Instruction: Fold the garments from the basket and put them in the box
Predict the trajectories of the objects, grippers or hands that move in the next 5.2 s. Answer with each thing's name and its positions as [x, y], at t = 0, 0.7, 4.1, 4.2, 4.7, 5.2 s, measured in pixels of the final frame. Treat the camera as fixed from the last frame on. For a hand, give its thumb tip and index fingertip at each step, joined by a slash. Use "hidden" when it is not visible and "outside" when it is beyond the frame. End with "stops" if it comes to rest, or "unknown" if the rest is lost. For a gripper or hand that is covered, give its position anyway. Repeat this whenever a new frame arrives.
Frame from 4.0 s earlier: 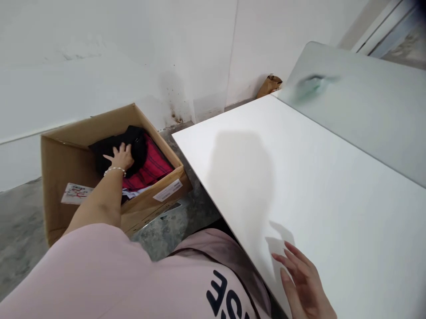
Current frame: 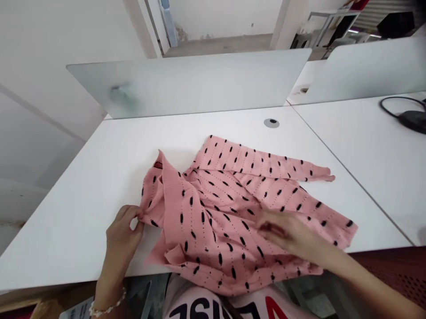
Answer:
pink sweater with black dashes: [233, 217] [236, 216] [232, 176] [229, 183] [229, 190] [234, 185]
left hand: [139, 218]/[143, 217] [202, 219]/[203, 217] [107, 28]/[90, 31] [150, 82]/[144, 80] [208, 142]/[209, 136] [189, 138]/[189, 136]
right hand: [259, 233]/[259, 235] [271, 200]/[264, 185] [333, 46]/[333, 54] [302, 75]/[307, 81] [236, 145]/[235, 138] [282, 130]/[282, 128]

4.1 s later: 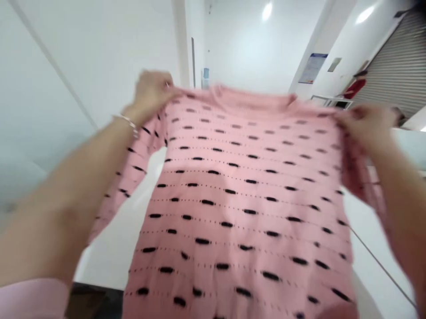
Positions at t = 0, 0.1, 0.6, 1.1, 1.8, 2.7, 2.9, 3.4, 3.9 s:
pink sweater with black dashes: [243, 204] [238, 211] [236, 219] [241, 215] [237, 216] [234, 206] [232, 202] [233, 199] [232, 197]
left hand: [181, 89]/[169, 88] [193, 119]/[188, 117] [223, 169]/[224, 164] [208, 163]/[207, 161] [202, 162]/[198, 157] [199, 161]/[198, 156] [197, 158]/[195, 155] [219, 187]/[223, 177] [218, 186]/[222, 176]
right hand: [331, 118]/[333, 122] [308, 132]/[313, 137] [248, 177]/[248, 170] [291, 172]/[291, 170] [303, 171]/[307, 167] [204, 252]/[195, 229] [199, 287]/[186, 260] [202, 285]/[193, 273] [207, 264]/[204, 261]

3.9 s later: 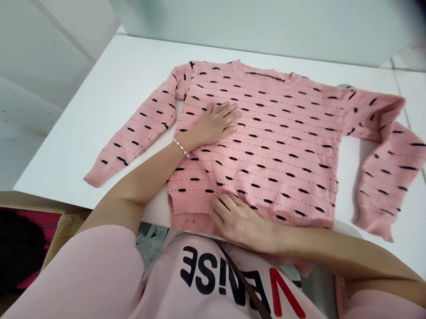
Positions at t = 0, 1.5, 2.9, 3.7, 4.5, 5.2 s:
pink sweater with black dashes: [256, 146] [254, 145] [249, 156] [250, 159] [253, 168] [248, 172]
left hand: [236, 128]/[244, 113] [236, 128]/[244, 113] [235, 129]/[244, 114] [237, 129]/[244, 114] [239, 129]/[245, 117] [238, 123]/[236, 121]
right hand: [215, 216]/[213, 211] [207, 234]/[205, 235] [327, 226]/[329, 227] [369, 234]/[374, 232] outside/[424, 94] [270, 95]/[269, 100]

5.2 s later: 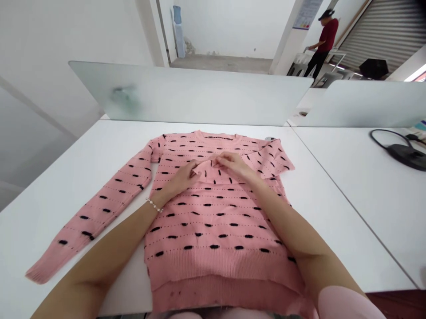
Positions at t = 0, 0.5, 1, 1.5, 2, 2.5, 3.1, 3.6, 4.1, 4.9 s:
pink sweater with black dashes: [220, 213] [221, 211] [219, 210] [219, 209] [218, 208] [220, 206] [221, 202] [222, 201] [224, 206] [224, 206]
left hand: [203, 173]/[201, 171] [170, 144]/[166, 150] [164, 144]/[161, 148] [170, 145]/[163, 149] [163, 146]/[154, 146] [166, 155]/[166, 152] [137, 146]/[136, 146] [100, 192]/[75, 203] [159, 151]/[153, 161] [188, 160]/[191, 160]
right hand: [220, 152]/[221, 154] [280, 152]/[281, 151] [266, 151]/[268, 152] [271, 149]/[272, 145] [252, 152]/[254, 147] [259, 151]/[260, 147] [259, 150]/[259, 146] [258, 150]/[258, 147] [259, 151]/[258, 149] [222, 170]/[233, 168]

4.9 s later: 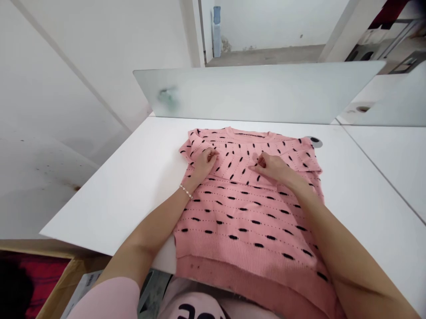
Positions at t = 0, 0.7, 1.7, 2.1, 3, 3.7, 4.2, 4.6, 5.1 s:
left hand: [216, 155]/[218, 155] [213, 151]/[213, 146] [221, 162]/[227, 161] [225, 164]/[223, 155] [215, 156]/[208, 150] [201, 155]/[204, 150] [201, 156]/[203, 153] [202, 155]/[205, 144] [203, 156]/[202, 146]
right hand: [248, 168]/[261, 167] [286, 141]/[292, 144] [315, 134]/[320, 126] [319, 130]/[326, 122] [325, 131]/[334, 123] [319, 134]/[328, 128] [316, 145]/[321, 140] [307, 159]/[313, 159] [308, 159]/[313, 159]

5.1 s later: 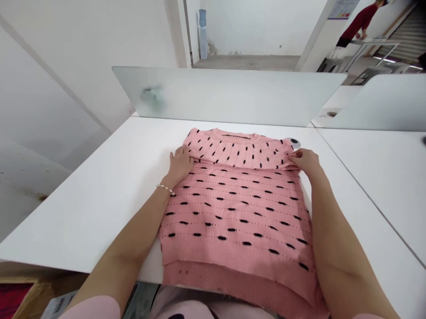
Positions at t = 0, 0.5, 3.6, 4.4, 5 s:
pink sweater with black dashes: [234, 204] [234, 203] [239, 244] [250, 216] [254, 218]
left hand: [190, 157]/[190, 147] [191, 147]/[189, 146] [130, 226]/[131, 217] [181, 199]/[171, 181] [247, 223]/[256, 198]
right hand: [289, 158]/[293, 158] [285, 154]/[295, 153] [360, 275]/[352, 260] [331, 218]/[336, 208] [352, 253]/[329, 238]

